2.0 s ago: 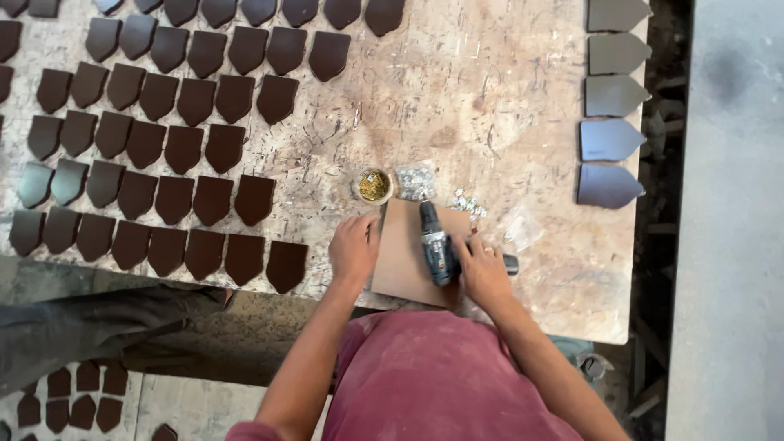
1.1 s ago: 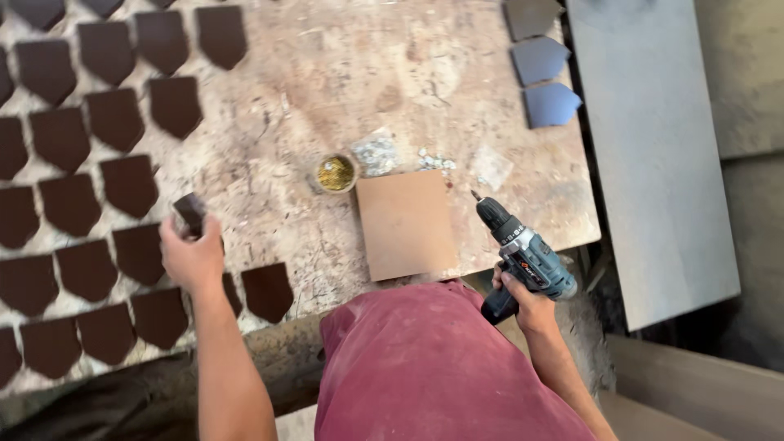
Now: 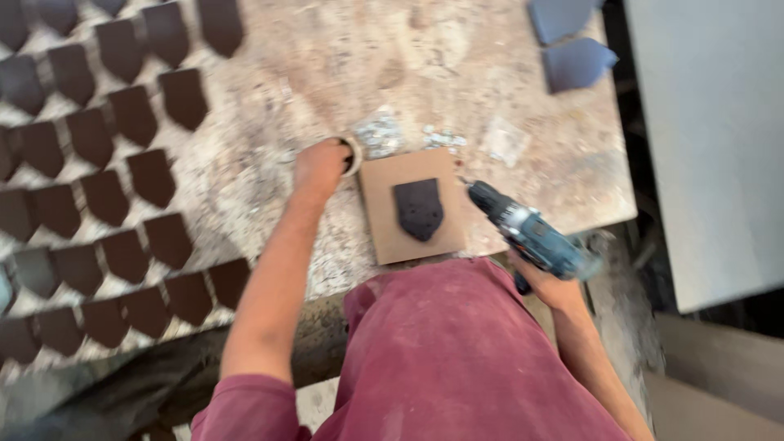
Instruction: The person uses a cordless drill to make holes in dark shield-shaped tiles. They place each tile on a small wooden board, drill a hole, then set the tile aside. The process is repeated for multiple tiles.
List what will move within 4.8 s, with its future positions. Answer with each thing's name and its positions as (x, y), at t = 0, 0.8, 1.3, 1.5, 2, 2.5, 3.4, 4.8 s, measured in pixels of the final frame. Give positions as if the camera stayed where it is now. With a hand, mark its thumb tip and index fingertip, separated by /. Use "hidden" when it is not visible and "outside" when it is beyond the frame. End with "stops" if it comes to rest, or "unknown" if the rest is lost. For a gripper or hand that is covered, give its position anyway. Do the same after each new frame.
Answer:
blue cordless drill: (537, 239) (505, 241) (502, 244) (498, 246) (518, 239) (573, 220) (549, 230) (458, 231)
dark shield-shaped tile: (418, 208) (418, 208) (418, 208) (418, 208) (418, 208) (418, 208) (413, 192) (410, 185)
left hand: (341, 162)/(346, 159) (392, 188)/(400, 189) (403, 189)/(413, 195) (402, 186)/(412, 194) (415, 152)/(425, 151) (418, 129)/(421, 122) (417, 212)/(414, 202) (418, 223)/(412, 206)
right hand: (510, 257)/(513, 244) (484, 261)/(486, 250) (482, 261)/(488, 245) (480, 259)/(491, 245) (496, 251)/(501, 241) (544, 230)/(552, 220) (520, 243)/(527, 234) (468, 248)/(473, 233)

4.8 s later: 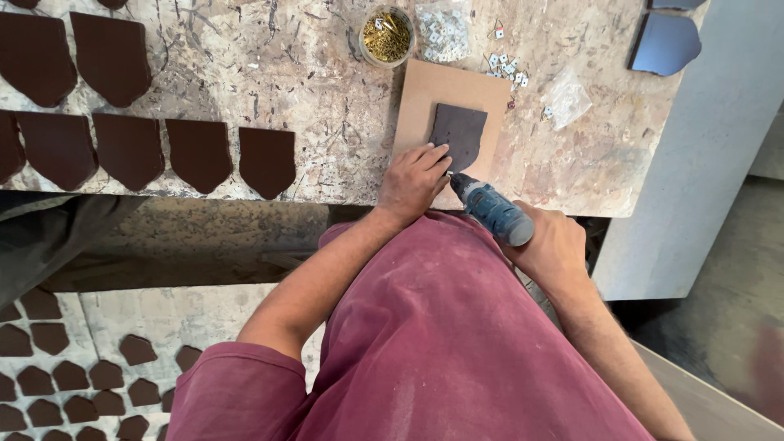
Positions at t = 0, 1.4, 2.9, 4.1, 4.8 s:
blue cordless drill: (492, 209) (486, 192) (479, 172) (594, 215) (618, 226)
dark shield-shaped tile: (457, 136) (432, 155) (661, 115) stops
dark shield-shaped tile: (266, 160) (266, 160) (273, 152) (449, 157) (460, 162)
left hand: (447, 182)/(448, 160) (499, 212)/(478, 136) (312, 159)/(230, 145) (474, 157)/(454, 138) (409, 63)/(408, 46)
right hand: (501, 233)/(510, 219) (525, 229)/(525, 185) (546, 193)/(550, 156) (572, 248)/(597, 216) (580, 236)/(593, 223)

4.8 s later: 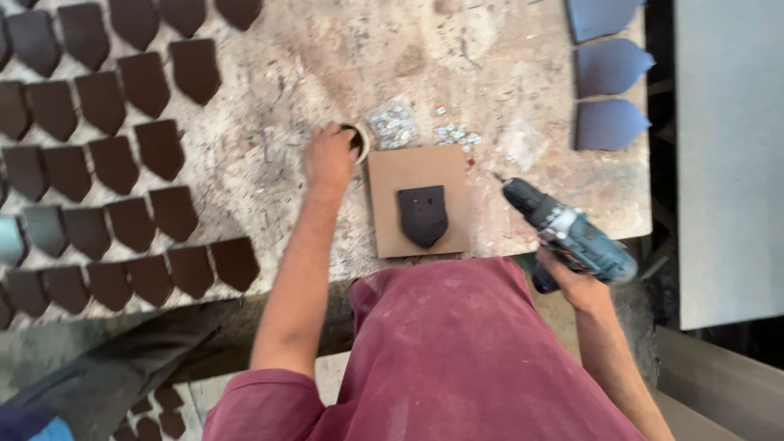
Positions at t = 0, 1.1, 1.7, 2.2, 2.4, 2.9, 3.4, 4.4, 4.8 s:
blue cordless drill: (573, 238) (530, 235) (528, 237) (527, 234) (536, 230) (593, 203) (607, 171) (591, 247) (577, 275)
dark shield-shaped tile: (423, 216) (423, 216) (423, 216) (423, 216) (423, 216) (423, 216) (423, 216) (435, 205) (444, 198)
left hand: (354, 153)/(350, 141) (350, 141)/(352, 126) (435, 183)/(435, 185) (446, 178)/(443, 181) (456, 174)/(464, 168) (464, 108)/(460, 100) (442, 118)/(449, 106) (434, 219)/(434, 211) (431, 211)/(436, 203)
right hand: (542, 255)/(550, 240) (508, 253)/(512, 235) (505, 257)/(510, 250) (509, 256)/(509, 242) (512, 248)/(513, 234) (565, 218)/(571, 206) (582, 189)/(587, 175) (560, 262)/(563, 248) (551, 291)/(555, 276)

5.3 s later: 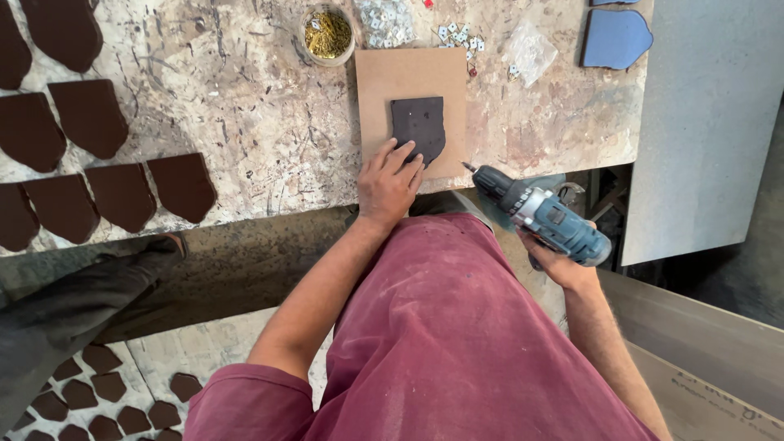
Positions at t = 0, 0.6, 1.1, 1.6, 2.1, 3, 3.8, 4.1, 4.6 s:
blue cordless drill: (546, 218) (508, 204) (512, 200) (505, 193) (486, 193) (497, 161) (438, 149) stops
dark shield-shaped tile: (419, 129) (429, 129) (430, 131) (435, 130) (437, 129) (416, 144) (598, 133) (631, 115) (641, 116)
small cup of brass screws: (327, 36) (327, 36) (327, 36) (327, 36) (327, 36) (327, 36) (327, 36) (327, 36) (358, 30)
left hand: (419, 168)/(419, 158) (424, 175)/(423, 164) (428, 176)/(426, 166) (430, 177)/(429, 166) (428, 177)/(429, 164) (431, 181)/(411, 108) (559, 189)/(572, 103) (531, 143)/(520, 87) (365, 26)/(364, 10)
right hand: (522, 234)/(526, 222) (497, 226)/(510, 215) (494, 220)/(512, 208) (490, 218)/(508, 207) (489, 207)/(494, 196) (518, 201)/(518, 160) (617, 168)/(626, 124) (668, 135)/(662, 104) (532, 161)/(524, 130)

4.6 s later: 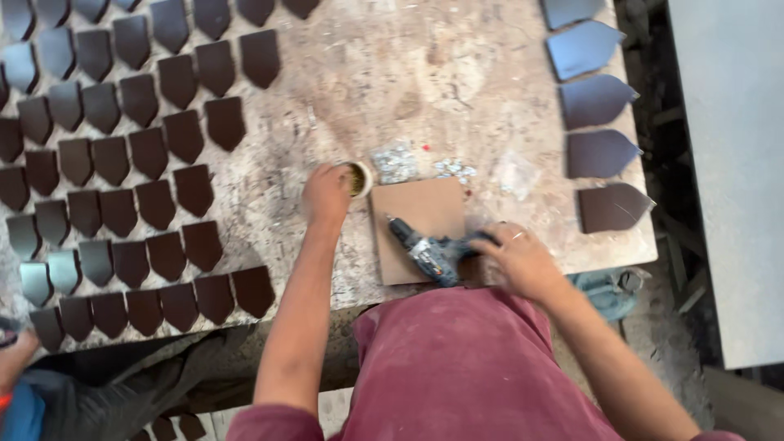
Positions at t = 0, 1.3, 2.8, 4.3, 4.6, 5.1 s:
blue cordless drill: (431, 256) (505, 260) (497, 255) (576, 279) (579, 273) (560, 289)
dark shield-shaped tile: (252, 292) (252, 292) (253, 303) (426, 247) (426, 247) (435, 235)
small cup of brass screws: (354, 179) (300, 196) stops
left hand: (349, 181)/(348, 171) (332, 214)/(334, 205) (290, 266)/(255, 269) (421, 149)/(419, 147) (421, 225)/(422, 221) (430, 259)/(427, 253)
right hand: (494, 263)/(479, 239) (469, 287)/(473, 278) (464, 282)/(467, 279) (546, 290)/(552, 279) (545, 286)/(549, 274) (533, 303)/(536, 296)

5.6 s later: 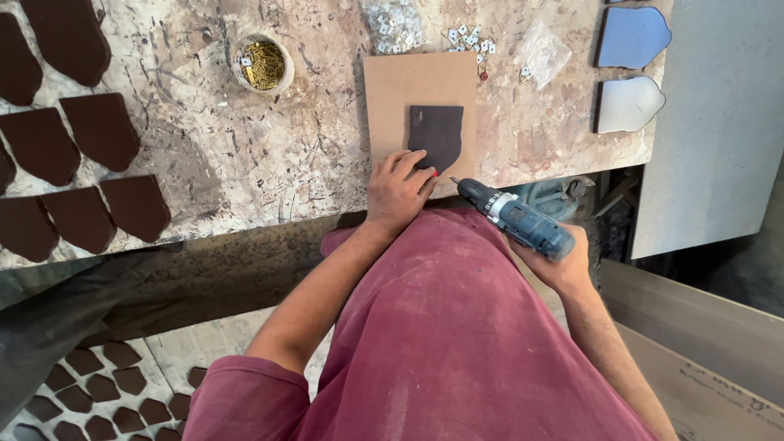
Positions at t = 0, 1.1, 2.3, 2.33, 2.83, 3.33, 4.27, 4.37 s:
blue cordless drill: (521, 220) (473, 208) (511, 146) (501, 147) (444, 165) hidden hidden hidden
dark shield-shaped tile: (435, 137) (446, 139) (431, 136) (425, 136) (426, 103) outside outside outside
left hand: (435, 179)/(430, 172) (439, 187)/(436, 159) (440, 175)/(427, 104) (436, 175)/(418, 104) (465, 131)/(417, 83) outside outside outside
right hand: (510, 240)/(520, 227) (497, 224)/(501, 207) (531, 182)/(531, 134) (525, 177)/(522, 128) (461, 117)/(447, 110) outside unknown

